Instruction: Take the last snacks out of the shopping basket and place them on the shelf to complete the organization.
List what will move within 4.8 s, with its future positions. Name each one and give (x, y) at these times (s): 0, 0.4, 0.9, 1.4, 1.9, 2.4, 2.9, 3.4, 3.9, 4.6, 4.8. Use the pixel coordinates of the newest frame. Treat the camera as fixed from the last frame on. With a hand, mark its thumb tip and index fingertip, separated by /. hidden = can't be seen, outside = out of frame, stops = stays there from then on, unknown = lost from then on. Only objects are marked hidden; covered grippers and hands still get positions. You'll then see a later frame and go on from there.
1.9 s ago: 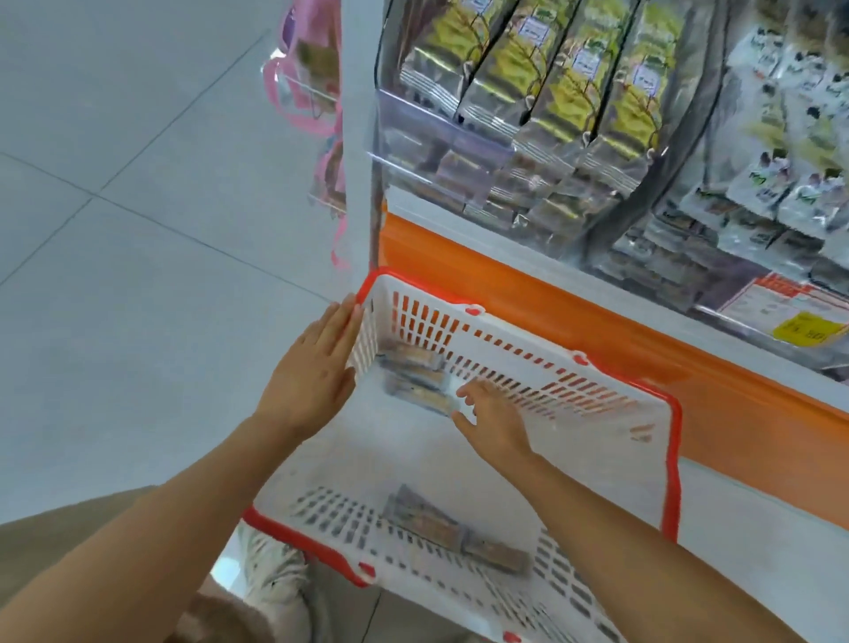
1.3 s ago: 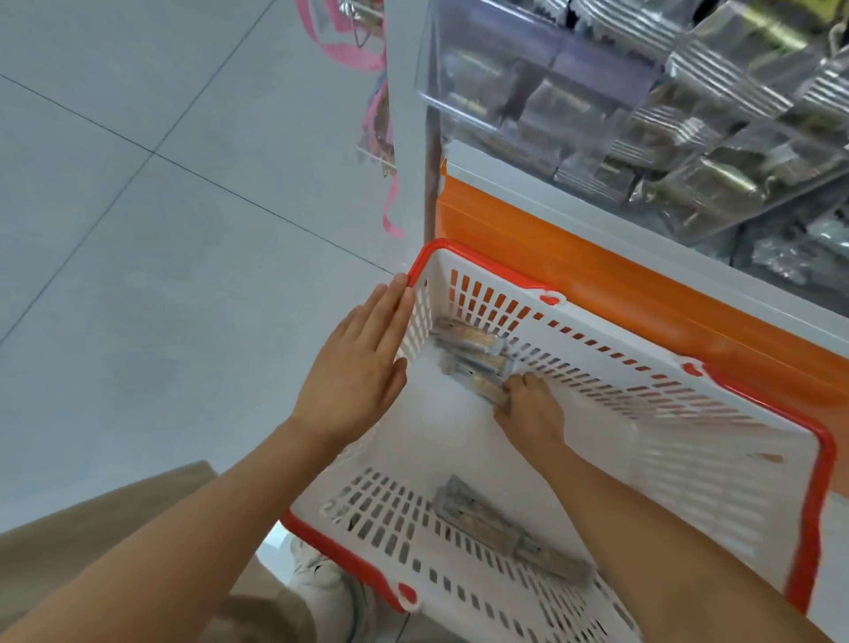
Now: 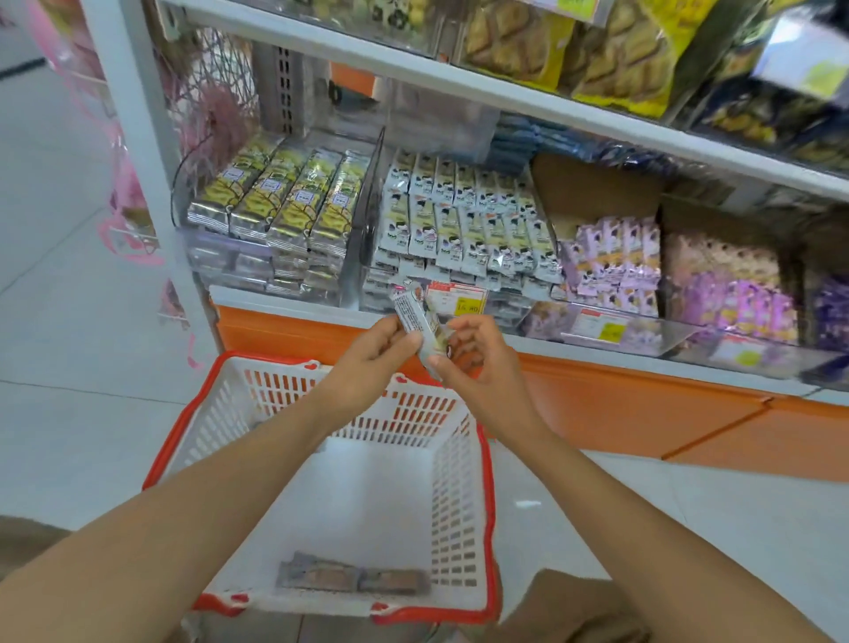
small white snack packet: (421, 322) (532, 197) (521, 182) (530, 188) stops
small white snack packet: (287, 431) (287, 431) (287, 431) (287, 431) (287, 431) (287, 431) (291, 433) (305, 410) (366, 345) (509, 183) (512, 181)
left hand: (421, 336)/(435, 317) (413, 249)/(419, 210) (409, 250)/(407, 213) (380, 260)/(382, 215) (232, 410)/(231, 366) (212, 427)/(208, 385) (220, 428)/(209, 380) (273, 412)/(272, 381) (358, 354)/(370, 340) (366, 251)/(358, 209) (364, 261)/(359, 213)
right hand: (428, 356)/(446, 328) (536, 205)/(550, 199) (521, 181)/(534, 181) (486, 183)/(499, 161) (305, 396)/(303, 379) (296, 439)/(299, 424) (288, 437)/(288, 420) (307, 406)/(299, 393) (368, 377)/(379, 347) (509, 183)/(522, 173) (508, 176)/(524, 173)

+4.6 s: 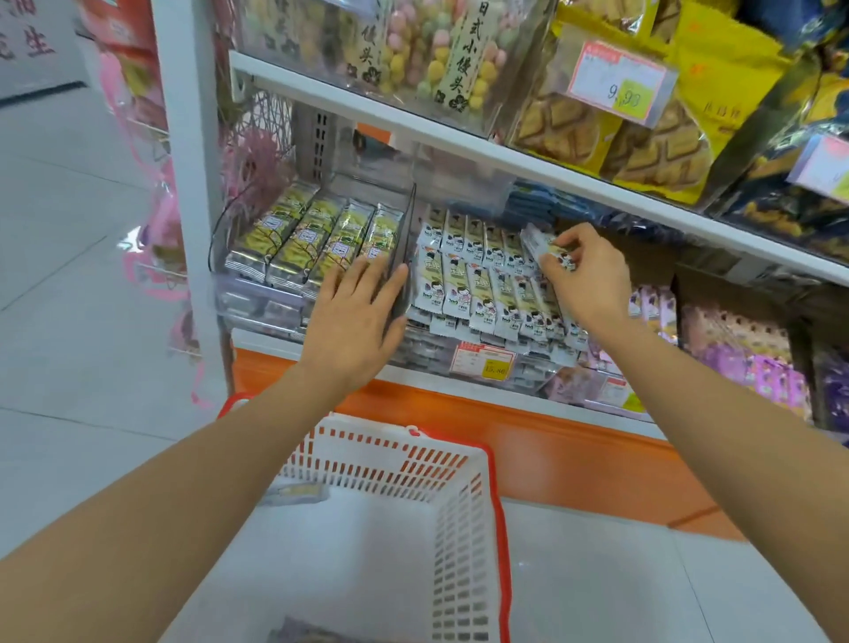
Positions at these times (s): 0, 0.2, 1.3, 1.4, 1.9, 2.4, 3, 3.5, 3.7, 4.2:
small white snack packet: (295, 493) (295, 493) (295, 493) (295, 493) (295, 493) (298, 502) (329, 490) (398, 417) (431, 401) (552, 264)
left hand: (405, 310)/(397, 266) (400, 319)/(397, 270) (290, 411)/(298, 385) (264, 435)/(267, 403) (212, 492)/(215, 432) (215, 491)/(220, 429) (261, 478)/(257, 421) (389, 420)/(401, 410) (424, 412)/(438, 401) (426, 327)/(432, 283)
right hand: (546, 252)/(559, 243) (542, 242)/(556, 239) (337, 419)/(329, 403) (320, 454)/(313, 437) (305, 519)/(306, 491) (305, 540)/(300, 520) (337, 481)/(339, 457) (409, 458)/(427, 419) (445, 451)/(457, 426) (560, 286)/(571, 276)

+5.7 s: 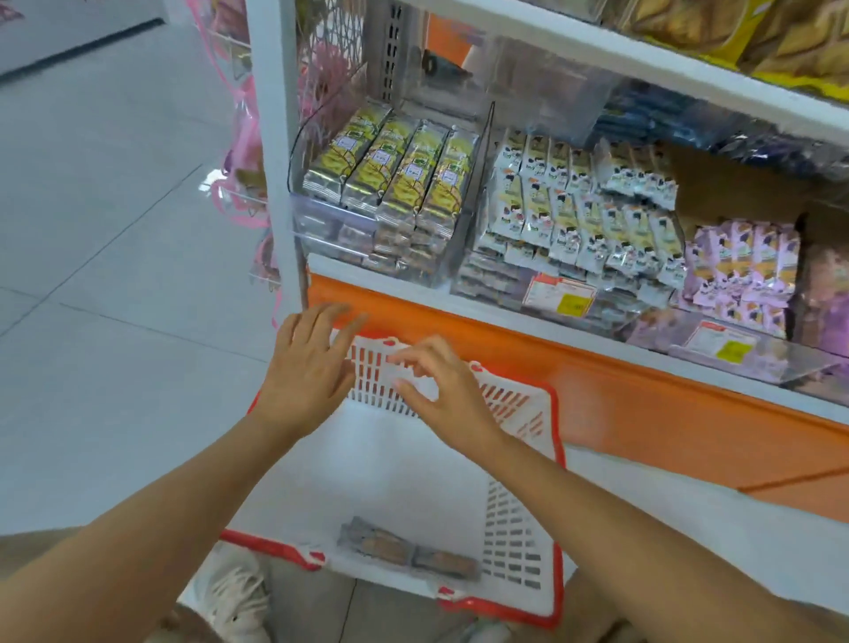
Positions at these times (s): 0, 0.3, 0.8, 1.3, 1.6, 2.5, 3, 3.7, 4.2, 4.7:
small white snack packet: (378, 545) (378, 545) (368, 535) (377, 524) (396, 457) (493, 323) (612, 168) (586, 152) (594, 157) (594, 157)
left hand: (346, 360)/(354, 318) (270, 441)/(272, 386) (280, 435)/(275, 377) (280, 435)/(273, 378) (360, 462)/(377, 417) (489, 353)/(512, 367) (472, 245)/(476, 206) (459, 253)/(467, 203) (426, 272)/(440, 232) (287, 415)/(288, 360)
right hand: (395, 378)/(391, 359) (374, 498)/(362, 480) (359, 534)/(358, 521) (366, 516)/(359, 506) (387, 443)/(380, 431) (500, 360)/(504, 310) (615, 168)/(628, 150) (579, 147)/(597, 153) (521, 194)/(505, 180) (377, 475)/(367, 466)

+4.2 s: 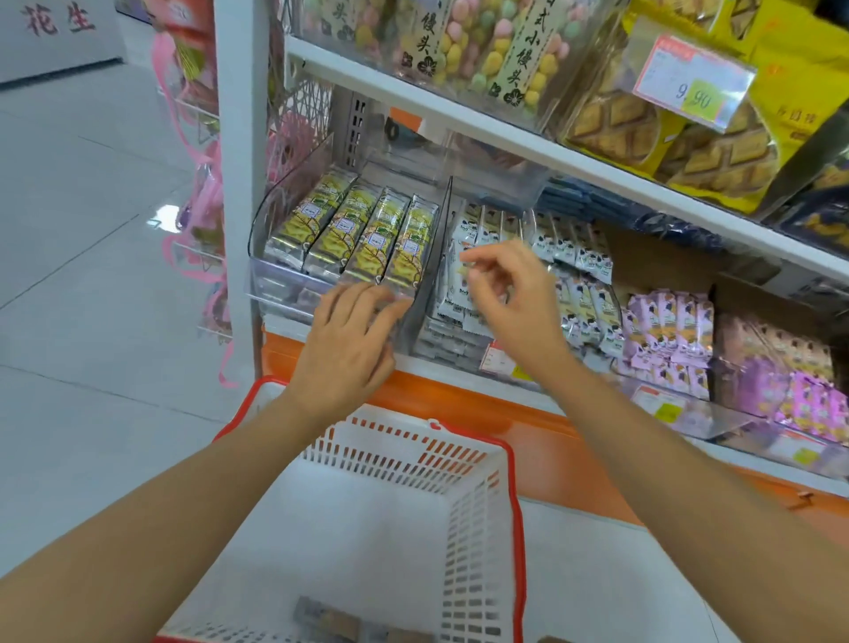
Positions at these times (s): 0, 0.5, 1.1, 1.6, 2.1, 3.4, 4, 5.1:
small white snack packet: (328, 619) (328, 619) (320, 587) (342, 509) (366, 471) (523, 228) stops
left hand: (386, 339)/(400, 300) (230, 486)/(235, 424) (228, 478)/(227, 426) (230, 488)/(228, 426) (347, 476)/(352, 449) (401, 309)/(411, 260) (390, 308)/(402, 276) (342, 443)/(359, 392)
right hand: (475, 271)/(461, 258) (329, 549)/(318, 538) (322, 611)/(310, 600) (342, 531)/(335, 509) (372, 479)/(376, 432) (528, 233)/(534, 220) (510, 221)/(517, 223) (391, 562)/(386, 540)

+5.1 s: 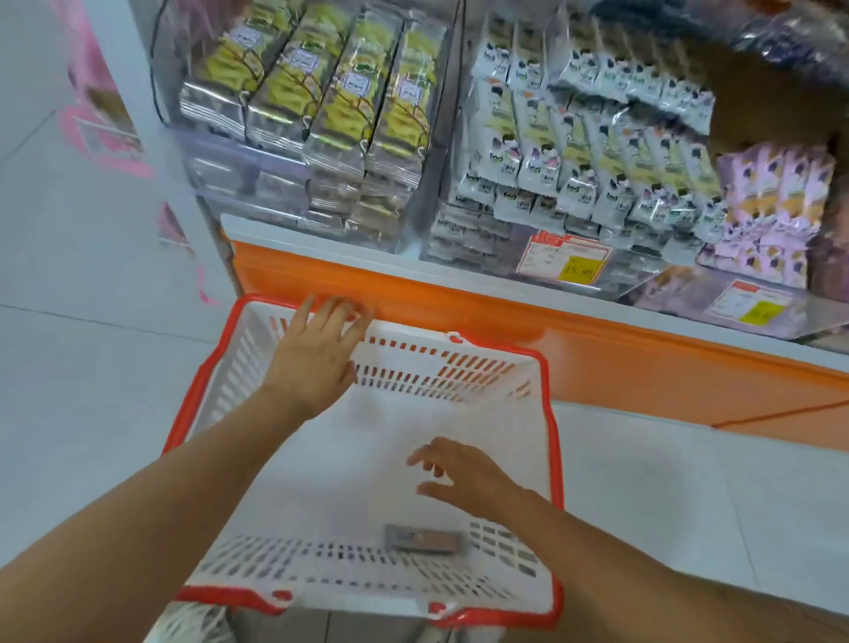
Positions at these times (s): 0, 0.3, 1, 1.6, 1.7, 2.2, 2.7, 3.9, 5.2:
small white snack packet: (424, 540) (413, 534) (413, 488) (458, 377) (470, 376) (523, 309) (571, 34) (556, 34) (556, 34)
left hand: (349, 366)/(362, 307) (335, 361)/(359, 310) (341, 361)/(358, 311) (426, 327)/(428, 354) (436, 328)/(435, 342) (469, 237)/(466, 249) (412, 183)/(416, 111) (434, 193)/(438, 112) (569, 73)/(580, 27)
right hand: (416, 484)/(410, 460) (412, 527)/(407, 514) (413, 496)/(416, 485) (472, 405)/(474, 366) (468, 411)/(480, 367) (548, 347)/(565, 331) (589, 52)/(601, 41) (562, 112)/(593, 52) (613, 79)/(613, 34)

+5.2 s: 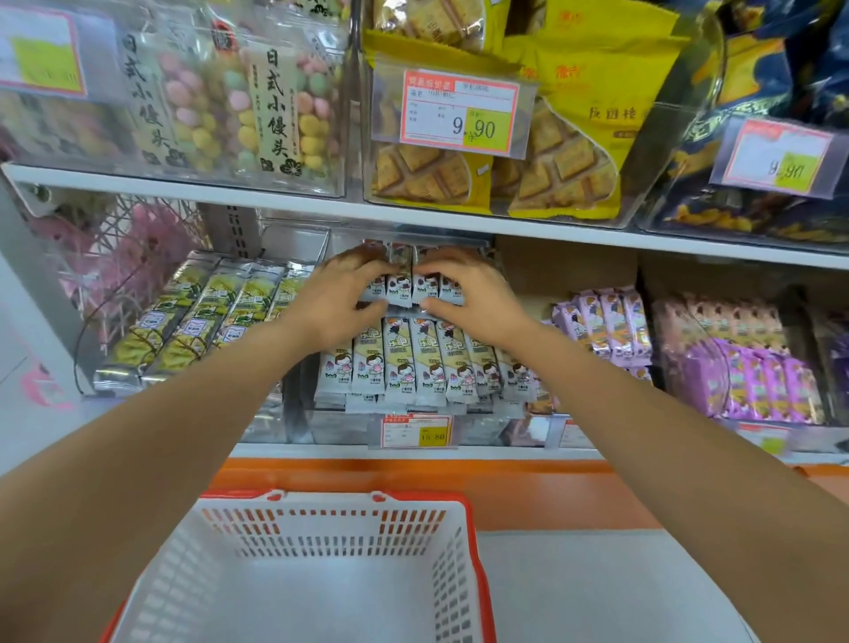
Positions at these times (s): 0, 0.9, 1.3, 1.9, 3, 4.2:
left hand: (388, 299)/(395, 266) (412, 307)/(416, 266) (475, 401)/(471, 335) (429, 395)/(416, 319) (377, 387)/(377, 320) (221, 390)/(202, 337)
right hand: (421, 297)/(417, 268) (449, 300)/(453, 263) (488, 381)/(477, 328) (446, 398)/(443, 329) (420, 396)/(425, 329) (246, 399)/(245, 340)

